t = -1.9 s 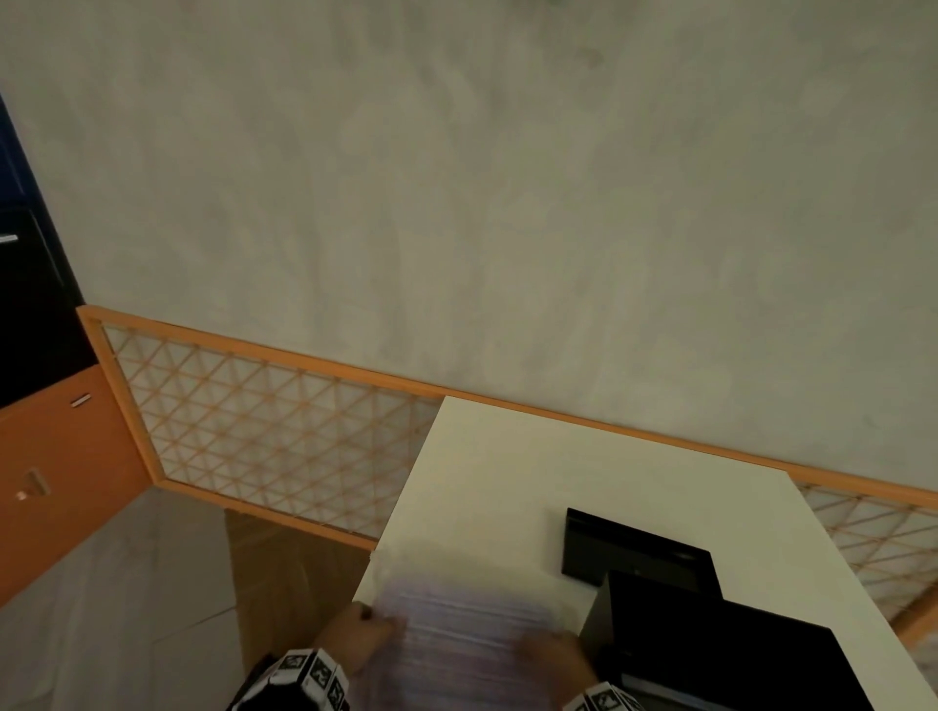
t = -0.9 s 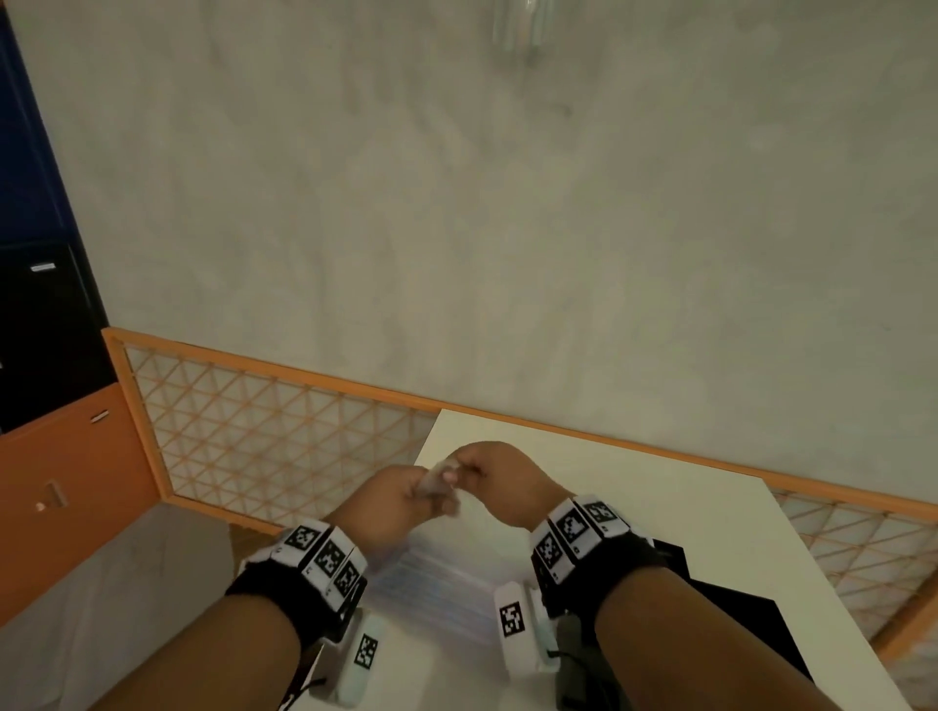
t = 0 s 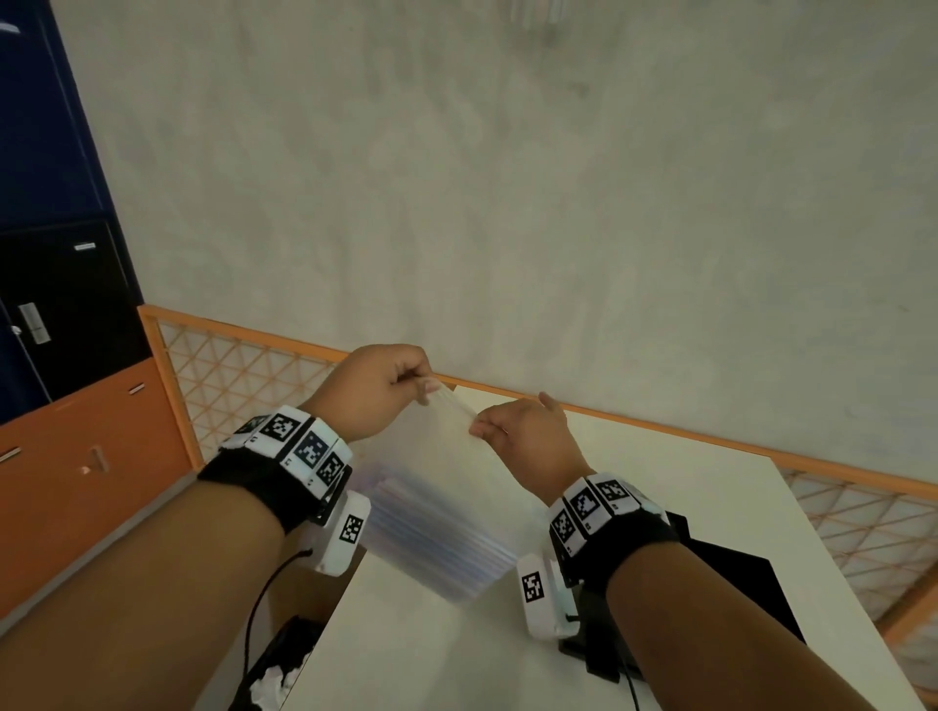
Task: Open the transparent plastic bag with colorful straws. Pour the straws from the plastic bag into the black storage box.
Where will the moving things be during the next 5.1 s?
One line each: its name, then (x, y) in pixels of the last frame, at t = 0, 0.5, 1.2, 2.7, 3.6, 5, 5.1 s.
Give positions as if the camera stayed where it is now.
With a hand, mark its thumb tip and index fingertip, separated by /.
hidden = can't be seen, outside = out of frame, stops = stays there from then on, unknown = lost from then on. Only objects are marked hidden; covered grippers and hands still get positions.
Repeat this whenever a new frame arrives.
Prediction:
transparent plastic bag: (440, 498) (439, 490) (450, 527) (459, 503) (599, 473) (709, 515) (713, 518)
bunch of colorful straws: (434, 535) (418, 536) (427, 557) (443, 532) (599, 477) (710, 504) (714, 507)
left hand: (436, 381)/(431, 396) (386, 378)/(379, 391) (454, 414)/(459, 414) (391, 430)/(392, 435) (550, 388)/(553, 394) (645, 521)/(633, 507) (647, 525)/(630, 509)
right hand: (476, 419)/(475, 433) (548, 478)/(548, 499) (463, 441)/(467, 448) (540, 485)/(537, 495) (644, 474)/(640, 496) (802, 521)/(788, 500) (800, 518)/(792, 500)

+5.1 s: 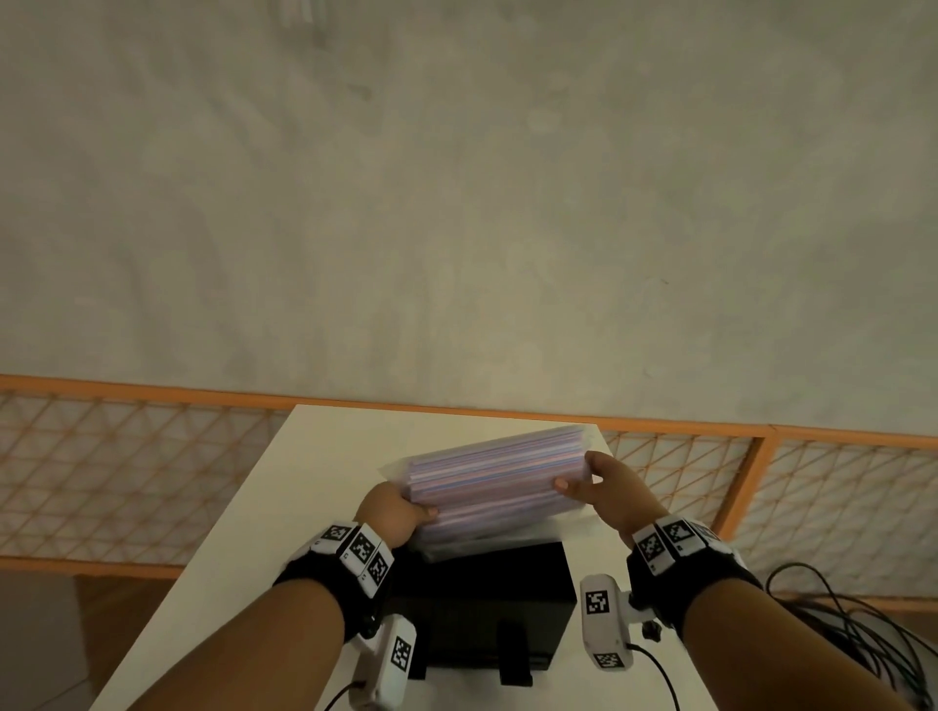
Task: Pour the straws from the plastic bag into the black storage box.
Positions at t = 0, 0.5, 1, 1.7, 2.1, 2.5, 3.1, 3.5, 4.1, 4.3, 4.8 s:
left hand: (438, 513)/(428, 500) (439, 510)/(425, 494) (439, 524)/(430, 490) (440, 536)/(430, 516) (436, 538)/(441, 496) (436, 524)/(429, 502) (433, 542)/(427, 533) (450, 509)/(437, 492) (432, 500)/(422, 483) (439, 505)/(431, 489) (427, 506)/(425, 484)
right hand: (548, 475)/(566, 459) (555, 477)/(580, 485) (551, 465)/(569, 472) (542, 500)/(553, 465) (532, 486)/(536, 455) (534, 479)/(537, 450) (531, 468)/(539, 454) (546, 477)/(546, 460) (559, 471)/(557, 466) (560, 469)/(560, 464) (558, 461)/(554, 456)

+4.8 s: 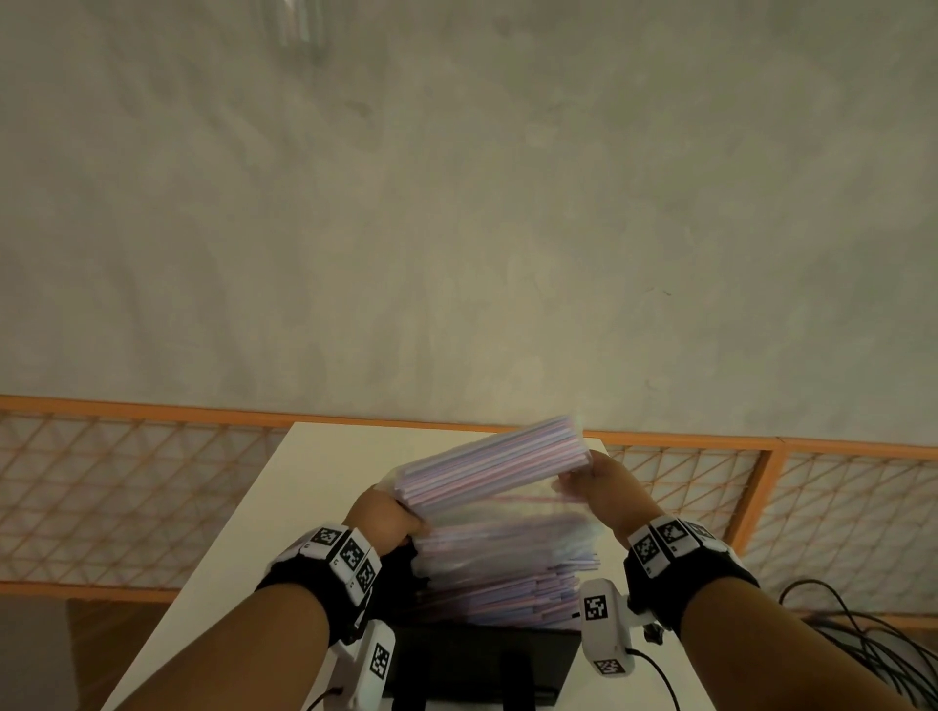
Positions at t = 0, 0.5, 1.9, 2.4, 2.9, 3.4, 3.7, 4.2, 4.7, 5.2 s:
bunch of colorful straws: (495, 491) (498, 493) (495, 491) (497, 492) (495, 496) (490, 499) (490, 498) (487, 502) (489, 514) (489, 520)
left hand: (427, 531)/(425, 508) (427, 553)/(424, 546) (419, 543)/(422, 544) (446, 541)/(437, 523) (431, 532)/(422, 529) (425, 530)/(410, 526) (420, 523)/(408, 517) (428, 536)/(417, 526) (439, 506)/(433, 491) (430, 529)/(424, 509)
right hand: (563, 482)/(559, 476) (558, 480)/(557, 472) (553, 486)/(552, 479) (555, 479)/(552, 467) (549, 494)/(550, 490) (546, 485)/(547, 490) (553, 501)/(553, 499) (544, 484)/(554, 479) (541, 465)/(548, 469) (535, 478)/(543, 482)

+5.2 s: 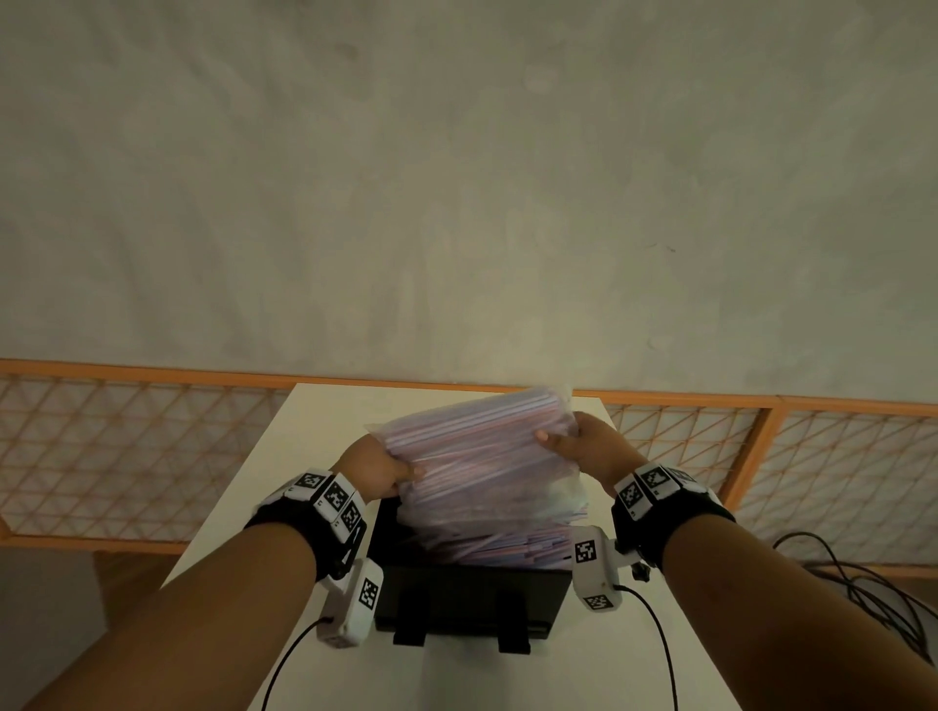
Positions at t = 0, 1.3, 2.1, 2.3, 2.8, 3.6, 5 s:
bunch of colorful straws: (484, 469) (489, 477) (489, 481) (484, 475) (490, 487) (483, 489) (484, 502)
left hand: (426, 478)/(420, 460) (425, 489)/(406, 487) (440, 468)/(439, 448) (434, 504)/(434, 473) (443, 466)/(437, 446) (418, 462)/(406, 452) (424, 500)/(416, 480)
right hand: (529, 428)/(537, 434) (530, 421)/(538, 416) (530, 413)/(532, 419) (531, 401)/(531, 406) (535, 432)/(538, 432) (530, 461)/(533, 424) (521, 438)/(535, 427)

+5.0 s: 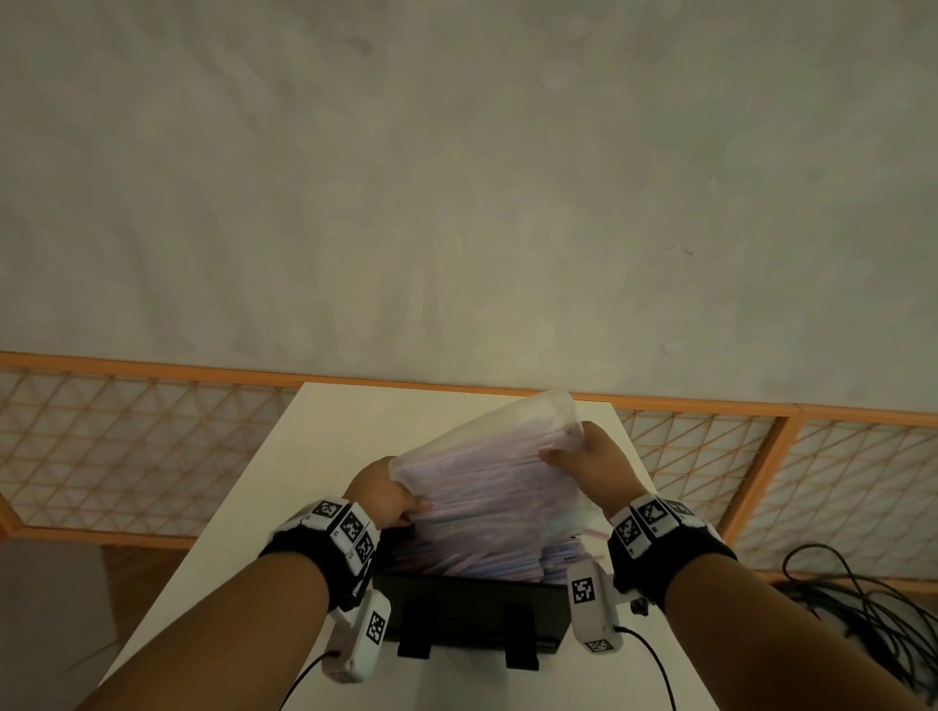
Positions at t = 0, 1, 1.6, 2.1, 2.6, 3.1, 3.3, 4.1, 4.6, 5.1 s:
left hand: (431, 508)/(424, 488) (413, 491)/(411, 481) (431, 504)/(422, 471) (425, 450)/(427, 459) (429, 468)/(421, 464) (414, 488)/(413, 476) (430, 494)/(428, 464) (429, 464)/(424, 459) (414, 430)/(427, 450) (411, 423)/(422, 444)
right hand: (533, 448)/(548, 435) (560, 451)/(562, 459) (530, 445)/(559, 439) (544, 445)/(558, 440) (549, 437)/(559, 442) (539, 438)/(553, 439) (543, 433)/(553, 439) (551, 421)/(551, 423) (552, 414)/(553, 413) (546, 421)/(561, 415)

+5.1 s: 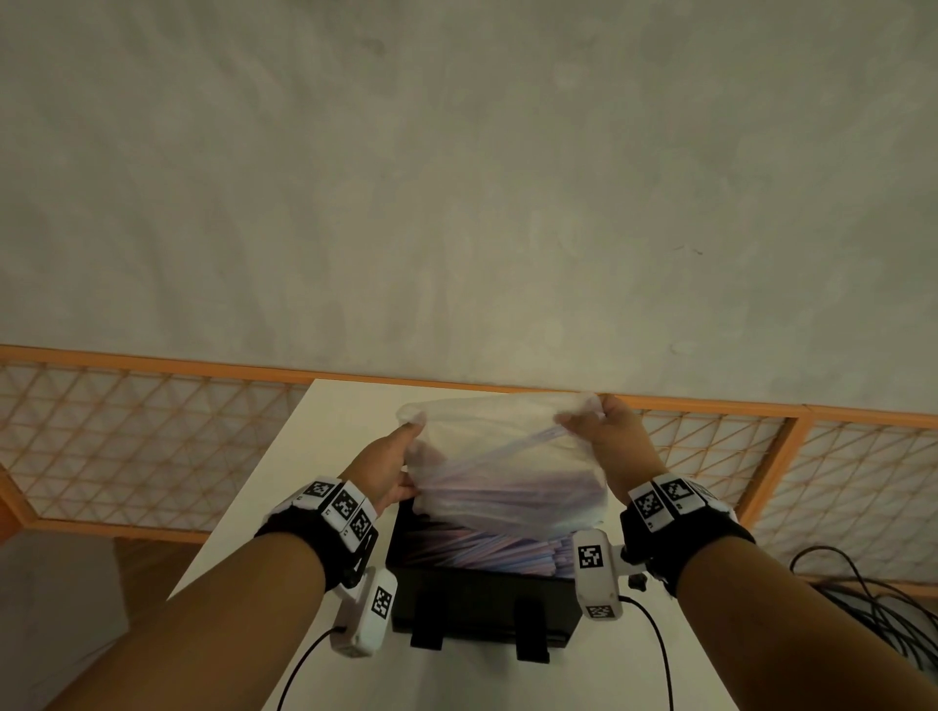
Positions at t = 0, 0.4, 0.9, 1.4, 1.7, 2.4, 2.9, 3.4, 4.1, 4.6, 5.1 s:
transparent plastic bag: (506, 462) (507, 463) (508, 469) (501, 480) (501, 481) (500, 469) (505, 463) (487, 459) (490, 451) stops
left hand: (426, 418)/(436, 439) (446, 474)/(433, 474) (406, 483)/(416, 483) (414, 487)/(421, 484) (402, 479)/(418, 472) (411, 492)/(411, 488) (422, 506)/(414, 493) (431, 509)/(418, 493) (414, 493)/(409, 491) (424, 488)/(423, 471) (414, 484)/(412, 477)
right hand: (558, 417)/(573, 412) (560, 392)/(564, 403) (554, 420)/(569, 435) (538, 465)/(555, 461) (555, 442)/(570, 457) (546, 443)/(546, 423) (559, 447)/(564, 464) (535, 466)/(544, 443) (539, 443)/(566, 454) (552, 422)/(562, 448) (552, 409)/(548, 429)

